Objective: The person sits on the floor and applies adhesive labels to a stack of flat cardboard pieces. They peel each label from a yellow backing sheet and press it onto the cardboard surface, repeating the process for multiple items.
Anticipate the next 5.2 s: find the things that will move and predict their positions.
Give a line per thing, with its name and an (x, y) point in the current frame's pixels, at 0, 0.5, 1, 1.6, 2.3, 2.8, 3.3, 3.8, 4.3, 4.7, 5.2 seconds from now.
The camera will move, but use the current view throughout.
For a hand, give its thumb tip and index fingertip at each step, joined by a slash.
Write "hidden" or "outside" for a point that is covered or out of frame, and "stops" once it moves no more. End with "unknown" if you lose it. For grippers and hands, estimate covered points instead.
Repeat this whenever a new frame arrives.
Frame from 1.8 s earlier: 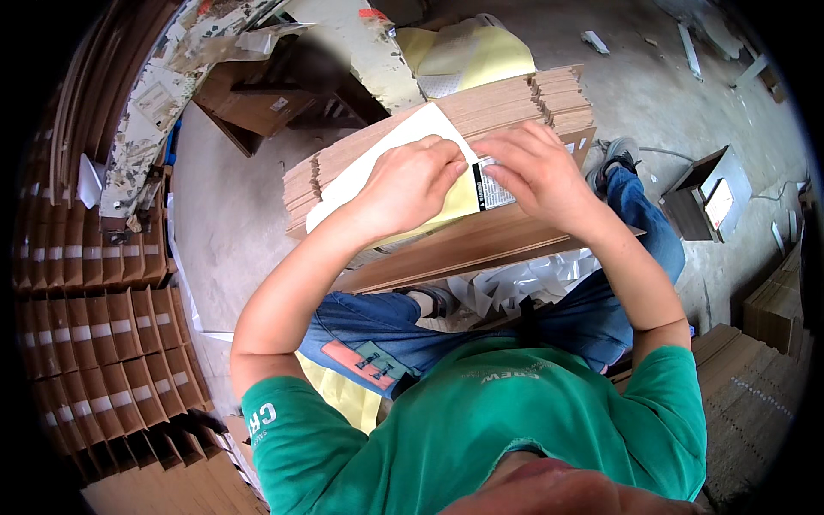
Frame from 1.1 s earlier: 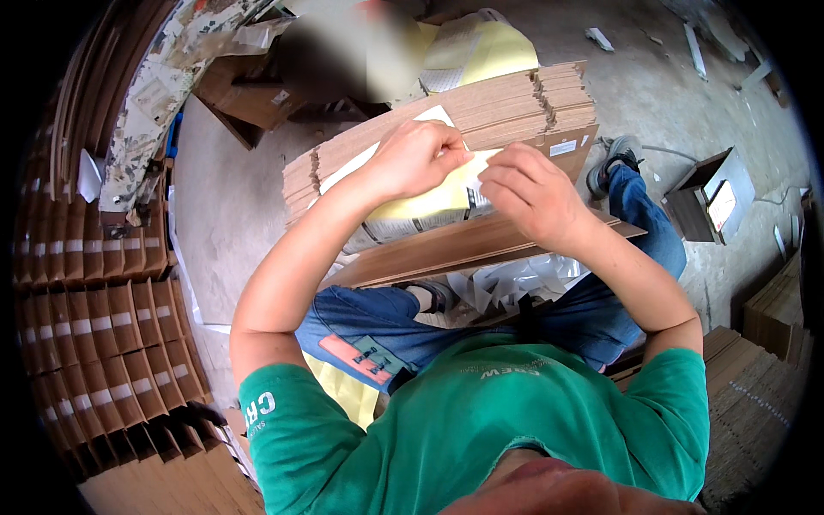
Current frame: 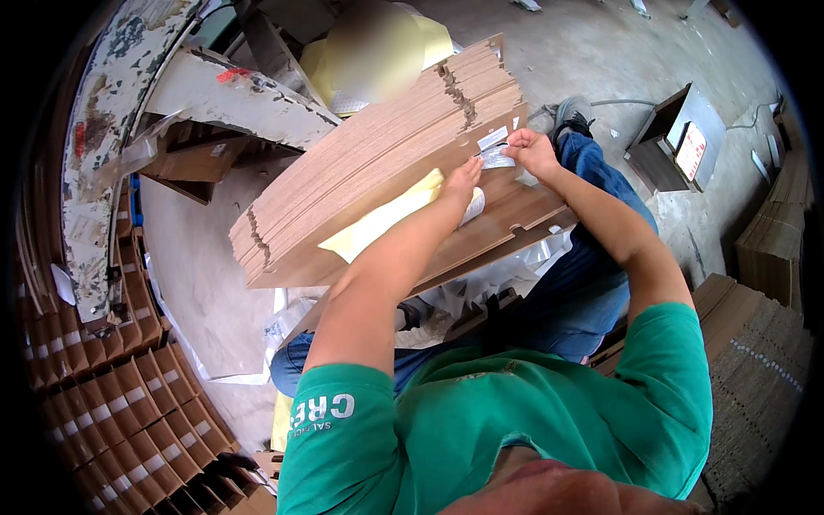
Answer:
yellow backing sheet of labels: (393, 216) (420, 214) (197, 272) (294, 223) (309, 253) (319, 288) (311, 269) (336, 238) (331, 267) (324, 257) (313, 258)
flat brown cardboard panel: (393, 200) (393, 200) (393, 242) (372, 303) stops
left hand: (460, 190)/(472, 175) (410, 209)/(405, 202) (99, 255)/(94, 235) (216, 139)/(213, 112) (272, 262)/(254, 222) (297, 254)/(286, 228) (245, 235)/(243, 218) (238, 242)/(232, 224) (253, 243)/(246, 221) (240, 239)/(236, 221) (278, 268)/(277, 231)
right hand: (502, 150)/(506, 145) (519, 122)/(526, 123) (526, 135)/(528, 134) (390, 153)/(382, 122) (436, 137)/(440, 104) (330, 239)/(324, 227) (400, 228)/(386, 197) (442, 168)/(441, 152) (361, 243)/(351, 217) (430, 220)/(434, 213) (365, 200)/(352, 186)

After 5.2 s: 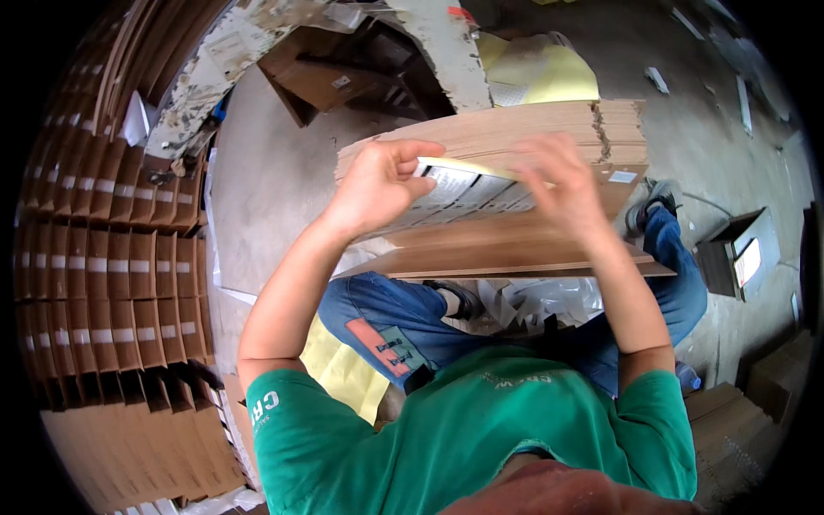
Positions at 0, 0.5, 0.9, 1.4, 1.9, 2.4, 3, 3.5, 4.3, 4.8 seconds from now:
yellow backing sheet of labels: (463, 193) (552, 215) (415, 199) (465, 205) (437, 190) (498, 225) (506, 220) (492, 223) (503, 215) (449, 183)
white warning label: hidden (479, 185) (603, 210) (608, 196) (606, 195) (602, 194) (600, 193) (612, 198) (608, 193) (608, 193)
flat brown cardboard panel: (483, 219) (483, 219) (483, 219) (483, 219) (483, 219) (483, 219) (483, 219) (483, 219) (483, 219) (559, 185)
left hand: (428, 185)/(440, 154) (467, 166)/(475, 166) (414, 126)/(420, 120) (566, 208)/(602, 197) (536, 202)/(561, 187) (492, 208)/(512, 188) (510, 193)/(525, 184) (510, 193)/(524, 185) (505, 192)/(518, 184) (356, 172)/(369, 149)
right hand: (526, 170)/(525, 154) (499, 209)/(497, 196) (613, 206)/(616, 200) (616, 195)/(620, 194) (635, 191)/(643, 193) (615, 195)/(614, 186) (605, 199)/(601, 197) (612, 203)/(611, 203) (602, 226)/(599, 225) (631, 168)/(629, 169)

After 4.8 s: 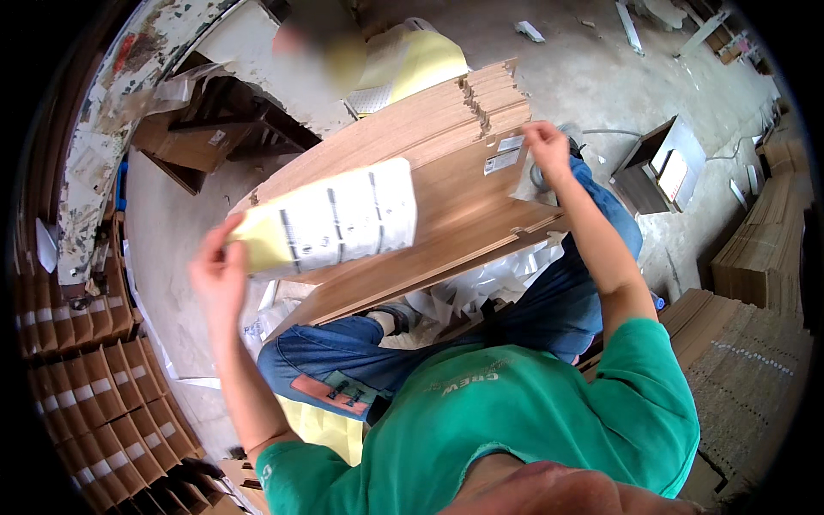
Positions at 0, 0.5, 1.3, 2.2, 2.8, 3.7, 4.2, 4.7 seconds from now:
yellow backing sheet of labels: (328, 219) (226, 224) (348, 254) (348, 200) (416, 201) (366, 221) (237, 225) (310, 217)
white warning label: hidden hidden hidden (324, 244) (500, 174) (496, 162) hidden hidden
flat brown cardboard panel: (425, 196) (373, 288) (373, 288) (373, 288) (373, 288) (373, 288) hidden hidden
flat brown cardboard panel: hidden (395, 218) (395, 218) (395, 218) (395, 218) (437, 198) (387, 286) (387, 286)
left hand: (237, 244)/(240, 215) (145, 208)/(133, 174) (287, 215)/(280, 183) (284, 176)/(277, 178) (459, 215)/(463, 202) (318, 209)/(320, 207) (174, 219)/(172, 213) (245, 173)/(242, 169)
right hand: (520, 130)/(519, 131) (549, 148)/(548, 152) (326, 217)/(334, 215) (371, 255)/(359, 244) (511, 164)/(516, 159) (516, 129)/(521, 131) (547, 173)/(548, 178) (363, 190)/(363, 176)

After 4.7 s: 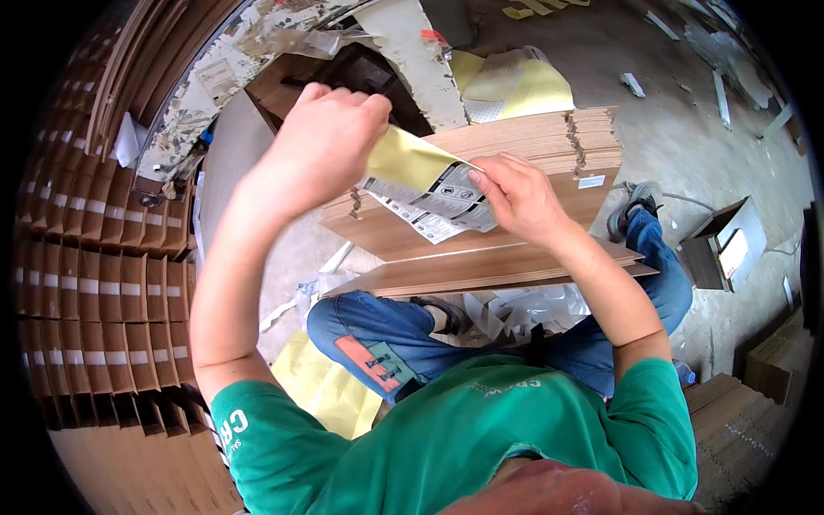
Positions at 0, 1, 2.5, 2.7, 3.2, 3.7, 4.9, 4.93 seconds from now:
yellow backing sheet of labels: (425, 187) (449, 197) (436, 185) (336, 151) (426, 161) (415, 176) (461, 187) (462, 187)
white warning label: hidden (483, 194) (581, 197) (582, 202) hidden hidden hidden hidden
white warning label: hidden hidden hidden hidden hidden (521, 177) (583, 209) (582, 207)
flat brown cardboard panel: (457, 242) (457, 242) (510, 207) (484, 216) (482, 261) stops
left hand: (384, 131)/(381, 127) (456, 148)/(444, 148) (388, 165)/(394, 158) (248, 97)/(258, 81) (406, 139)/(409, 136) (493, 149)/(493, 139) (527, 220)/(528, 213) (532, 223)/(536, 216)
right hand: (472, 180)/(475, 169) (505, 215)/(495, 202) (613, 170)/(615, 171) (622, 179)/(621, 179) (594, 182)/(594, 170) (520, 157)/(516, 148) (593, 206)/(598, 201) (592, 205)/(597, 201)

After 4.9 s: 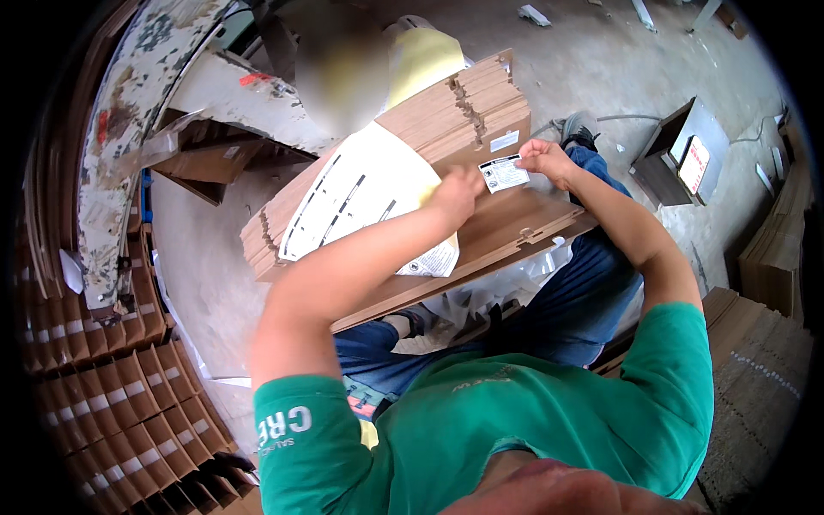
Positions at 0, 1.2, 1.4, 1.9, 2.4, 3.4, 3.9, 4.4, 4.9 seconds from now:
yellow backing sheet of labels: (367, 200) (257, 217) (192, 227) (288, 209) (362, 192) (342, 278) (345, 202) (213, 238) (385, 210)
white warning label: hidden hidden hidden hidden hidden (279, 278) (273, 267) (523, 173) (503, 160)
flat brown cardboard panel: (457, 162) (420, 208) (405, 232) (456, 239) stops
left hand: (452, 209)/(455, 199) (145, 231)/(149, 217) (118, 224)/(111, 206) (265, 177)/(268, 162) (248, 202)/(220, 170) (292, 247)/(291, 212) (265, 224)/(275, 198) (322, 207)/(323, 204) (474, 192)/(499, 173)
right hand: (516, 164)/(520, 158) (532, 124)/(535, 133) (543, 146)/(535, 141) (503, 157)/(507, 136) (449, 113)/(442, 109) (299, 240)/(280, 229) (321, 260)/(308, 262) (528, 163)/(531, 157) (516, 156)/(518, 150)

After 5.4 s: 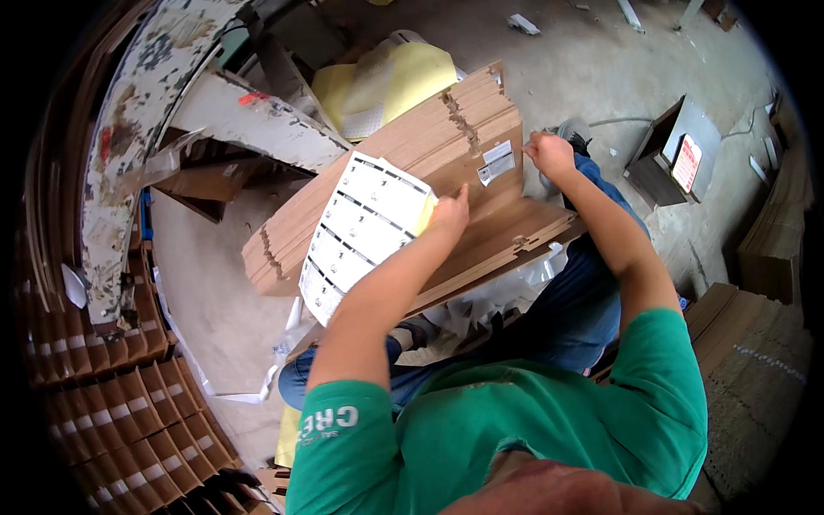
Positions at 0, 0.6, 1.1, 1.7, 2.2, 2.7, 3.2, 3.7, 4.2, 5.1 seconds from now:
yellow backing sheet of labels: (363, 232) (275, 315) (240, 273) (313, 273) (336, 278) (352, 275) (356, 284) (340, 278) (300, 270) (457, 223)
white warning label: hidden hidden hidden hidden (351, 256) (356, 260) (360, 261) (357, 246) (485, 190) (502, 169)
flat brown cardboard panel: (444, 187) (384, 240) (412, 288) stops
left hand: (449, 214)/(460, 195) (256, 214)/(247, 213) (141, 235)/(133, 225) (265, 229)/(244, 205) (298, 255)/(299, 250) (319, 255)/(314, 247) (326, 233)/(328, 240) (324, 217)/(323, 223) (346, 229)/(343, 227) (436, 227)/(441, 211)
right hand: (525, 147)/(534, 144) (529, 119)/(531, 124) (547, 168)/(553, 169) (319, 249)/(317, 240) (345, 241)/(349, 235) (351, 238)/(344, 226) (365, 243)/(345, 233) (362, 229)/(342, 217) (500, 180)/(503, 172) (526, 140)/(534, 137)

